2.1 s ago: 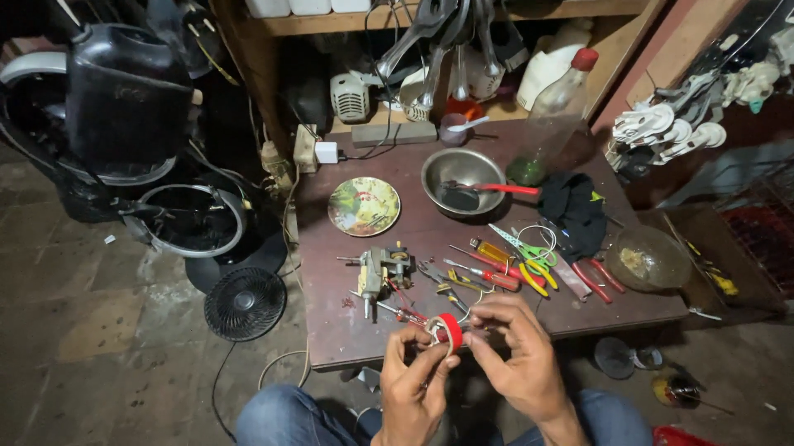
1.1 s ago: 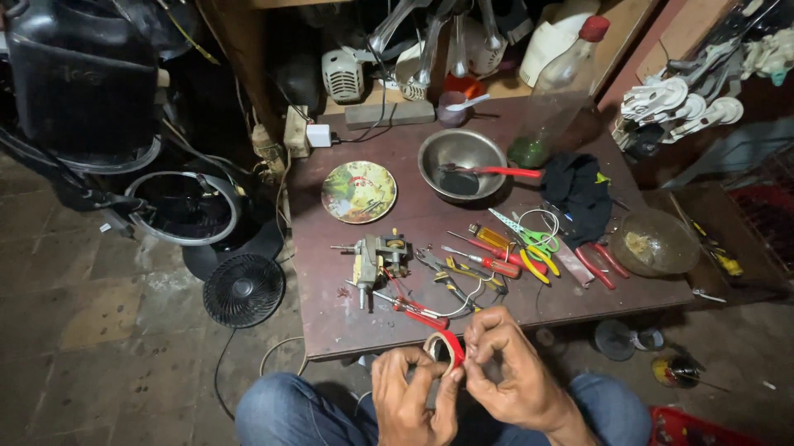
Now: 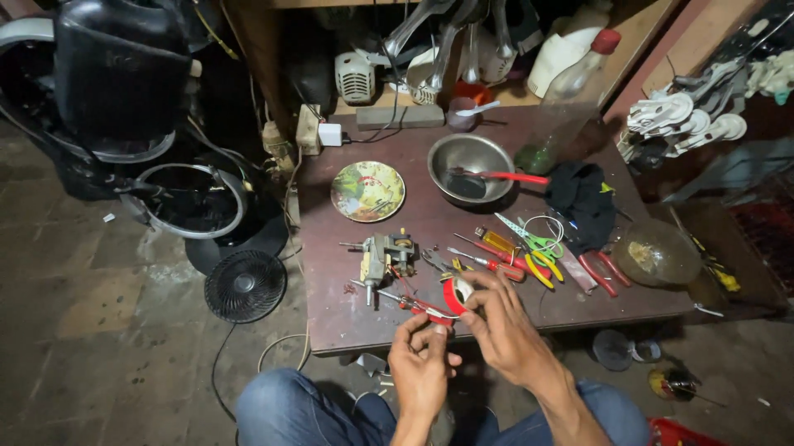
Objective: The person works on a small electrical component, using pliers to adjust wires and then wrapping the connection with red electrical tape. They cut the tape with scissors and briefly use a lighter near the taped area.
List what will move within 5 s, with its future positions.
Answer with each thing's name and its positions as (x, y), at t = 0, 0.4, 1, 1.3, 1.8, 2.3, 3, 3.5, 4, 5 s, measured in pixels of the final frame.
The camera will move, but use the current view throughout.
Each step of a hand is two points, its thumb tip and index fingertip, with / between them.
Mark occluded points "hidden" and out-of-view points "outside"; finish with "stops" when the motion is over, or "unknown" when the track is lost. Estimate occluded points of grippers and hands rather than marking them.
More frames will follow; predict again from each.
red electrical tape roll: (458, 295) (459, 292) (475, 267) (471, 273) (559, 171) (568, 304) (406, 334) (425, 310) (426, 313) (427, 292)
thin white wire: (541, 234) (539, 235) (533, 237) (533, 239) (504, 268) (485, 356) (390, 357) (402, 371) (406, 375) (400, 370)
left hand: (442, 326)/(430, 317) (440, 320)/(442, 311) (436, 314)/(439, 313) (434, 301)/(437, 300) (428, 300)/(423, 296) (405, 320)/(409, 309) (391, 344)/(389, 332) (398, 347)/(401, 336) (403, 349)/(408, 338) (397, 344)/(406, 342)
right hand: (467, 316)/(469, 312) (470, 310)/(468, 311) (487, 284)/(484, 282) (491, 280)/(489, 282) (576, 182)/(571, 190) (590, 321)/(565, 306) (417, 334)/(407, 334) (439, 319)/(430, 319) (440, 320)/(431, 327) (397, 326)/(409, 294)

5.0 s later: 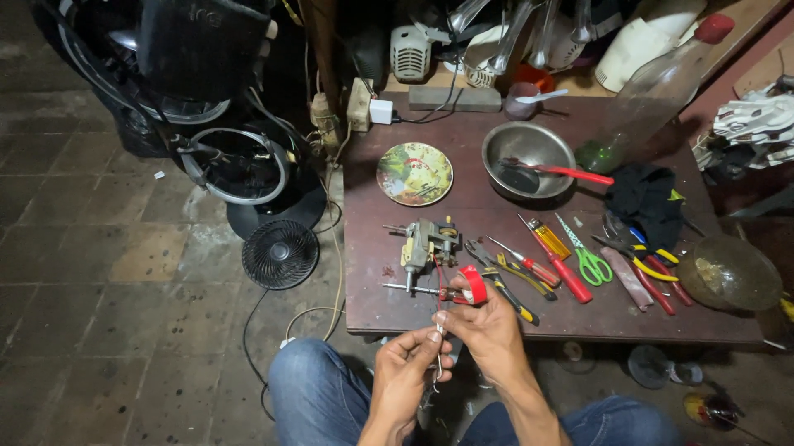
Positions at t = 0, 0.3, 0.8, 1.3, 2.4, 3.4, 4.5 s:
red electrical tape roll: (473, 286) (477, 297) (452, 331) (439, 327) (445, 329) (429, 301) (416, 279)
thin white wire: (438, 362) (433, 367) (427, 347) (425, 342) (435, 378) (429, 347) hidden
left hand: (437, 335)/(446, 334) (432, 337)/(436, 331) (427, 337)/(429, 326) (424, 340)/(420, 317) (433, 334)/(436, 323) (424, 314)/(430, 317) (420, 319)/(421, 311)
right hand: (438, 317)/(453, 285) (465, 319)/(456, 298) (459, 341)/(457, 340) (446, 330)/(456, 338) (448, 333)/(456, 332) (446, 310)/(441, 305) (409, 286)/(421, 263)

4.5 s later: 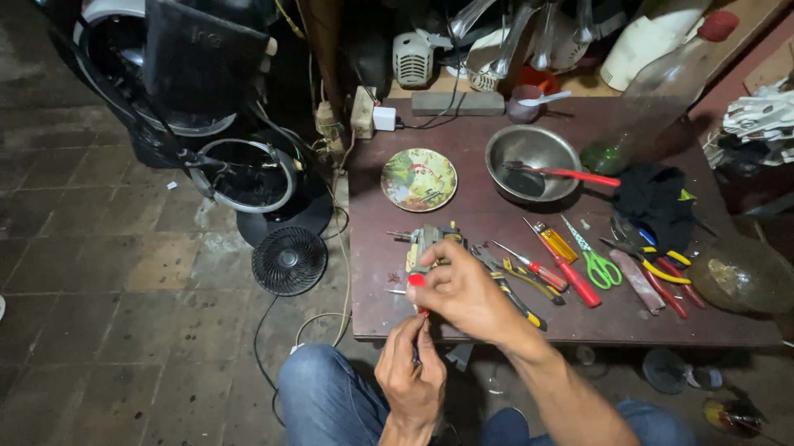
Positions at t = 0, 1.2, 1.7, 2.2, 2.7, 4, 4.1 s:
red electrical tape roll: (417, 287) (443, 305) (451, 315) (464, 321) (451, 317) (418, 275) (416, 276)
thin white wire: hidden (444, 342) (442, 373) (437, 369) (433, 359) hidden hidden
left hand: (421, 328)/(422, 320) (444, 330)/(440, 312) (445, 329)/(452, 326) (442, 325)/(449, 319) (433, 316)/(441, 320) (425, 313)/(424, 300) (421, 313)/(422, 300)
right hand: (410, 294)/(421, 271) (458, 318)/(465, 308) (471, 329)/(474, 311) (473, 335)/(465, 319) (459, 332)/(451, 319) (414, 277)/(420, 252) (416, 281)/(419, 254)

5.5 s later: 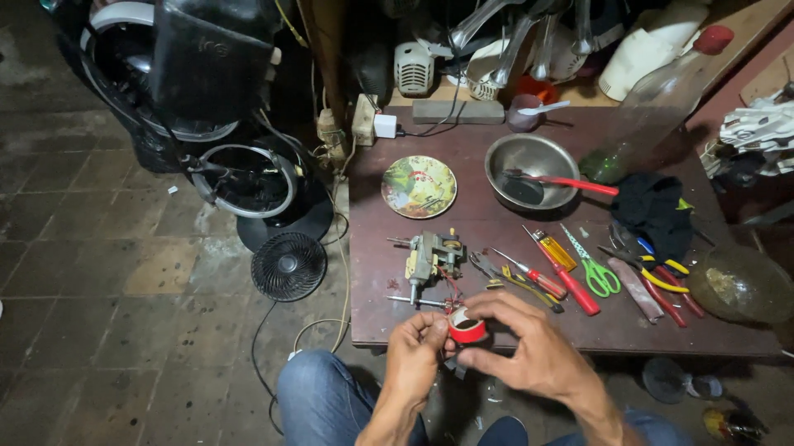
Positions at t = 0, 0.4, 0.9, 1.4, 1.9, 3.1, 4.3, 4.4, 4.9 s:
red electrical tape roll: (466, 326) (471, 317) (451, 305) (445, 296) (439, 294) (440, 315) (472, 319) (473, 316) (476, 300)
thin white wire: (447, 349) (449, 346) (447, 347) (442, 353) (441, 350) hidden (467, 352) (473, 359) (487, 339)
left hand: (446, 320)/(451, 322) (448, 314)/(452, 324) (446, 311)/(444, 314) (444, 317)/(440, 309) (442, 320)/(435, 311) (437, 312)/(425, 316) (461, 310)/(464, 310) (463, 308)/(468, 306) (463, 301)/(465, 300)
right hand: (461, 350)/(464, 320) (462, 325)/(480, 331) (458, 311)/(451, 303) (457, 309)/(449, 301) (457, 306)/(451, 299) (449, 338)/(449, 327) (481, 309)/(470, 317) (482, 309)/(473, 311) (486, 333)/(478, 327)

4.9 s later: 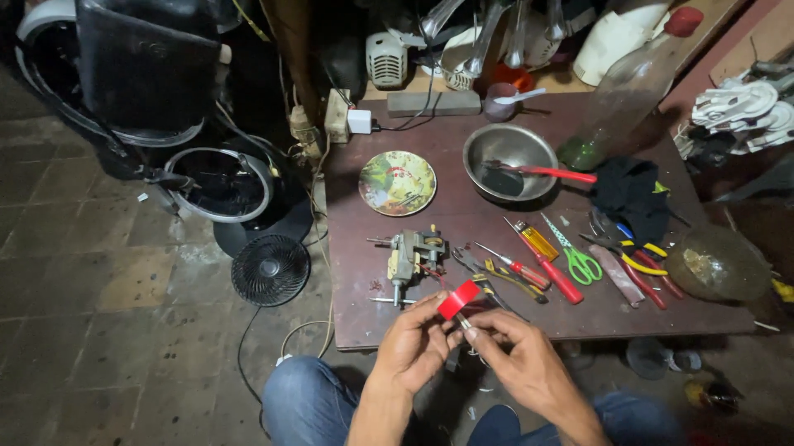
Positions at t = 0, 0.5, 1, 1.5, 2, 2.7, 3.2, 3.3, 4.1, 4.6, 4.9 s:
red electrical tape roll: (459, 300) (461, 310) (463, 316) (476, 307) (491, 311) (484, 300) (474, 301) (469, 288) (442, 303) (444, 311) (449, 329)
thin white wire: (471, 339) (492, 371) (479, 344) (466, 351) (482, 351) (477, 337) (459, 320) (477, 325) (491, 364) (492, 360) (485, 358)
left hand: (446, 301)/(448, 300) (449, 304)/(451, 300) (452, 307)/(448, 310) (459, 308)/(455, 304) (453, 299)/(454, 311) (453, 305)/(444, 299) (452, 303)/(445, 298) (451, 302)/(445, 296) (447, 311)/(435, 287) (451, 315)/(441, 290) (440, 312)/(450, 304)
right hand: (470, 333)/(463, 328) (475, 322)/(473, 332) (454, 345)/(476, 286) (463, 315)/(466, 296) (468, 311)/(471, 307) (463, 300)/(466, 294) (465, 308)/(466, 302) (461, 310)/(459, 303) (454, 301)/(455, 304) (457, 311)/(452, 308) (461, 310)/(465, 303)

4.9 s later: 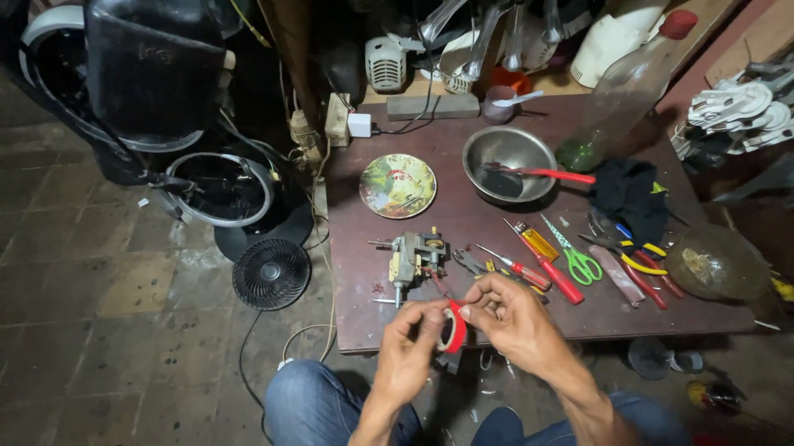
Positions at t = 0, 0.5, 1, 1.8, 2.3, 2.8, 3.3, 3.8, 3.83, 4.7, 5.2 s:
red electrical tape roll: (452, 330) (455, 336) (472, 307) (471, 309) (473, 311) (471, 312) (478, 313) (489, 310) (488, 310) (452, 324) (455, 338)
thin white wire: (488, 358) (475, 370) (465, 343) (462, 347) (454, 335) (459, 333) (466, 338) stops
left hand: (442, 313)/(452, 305) (446, 312)/(445, 311) (447, 296)/(456, 303) (462, 329)/(454, 314) (459, 332)/(453, 318) (448, 317)/(454, 312) (455, 305)/(460, 311) (454, 304)/(453, 306) (454, 303)/(453, 304) (428, 304)/(449, 302) (452, 324)/(454, 320)
right hand: (463, 310)/(467, 304) (454, 317)/(467, 309) (470, 312)/(462, 306) (480, 302)/(467, 311) (478, 303)/(468, 313) (471, 316)/(459, 311) (456, 315)/(454, 316) (469, 309)/(479, 311) (469, 309)/(477, 308) (459, 304)/(463, 312) (460, 329)/(462, 307)

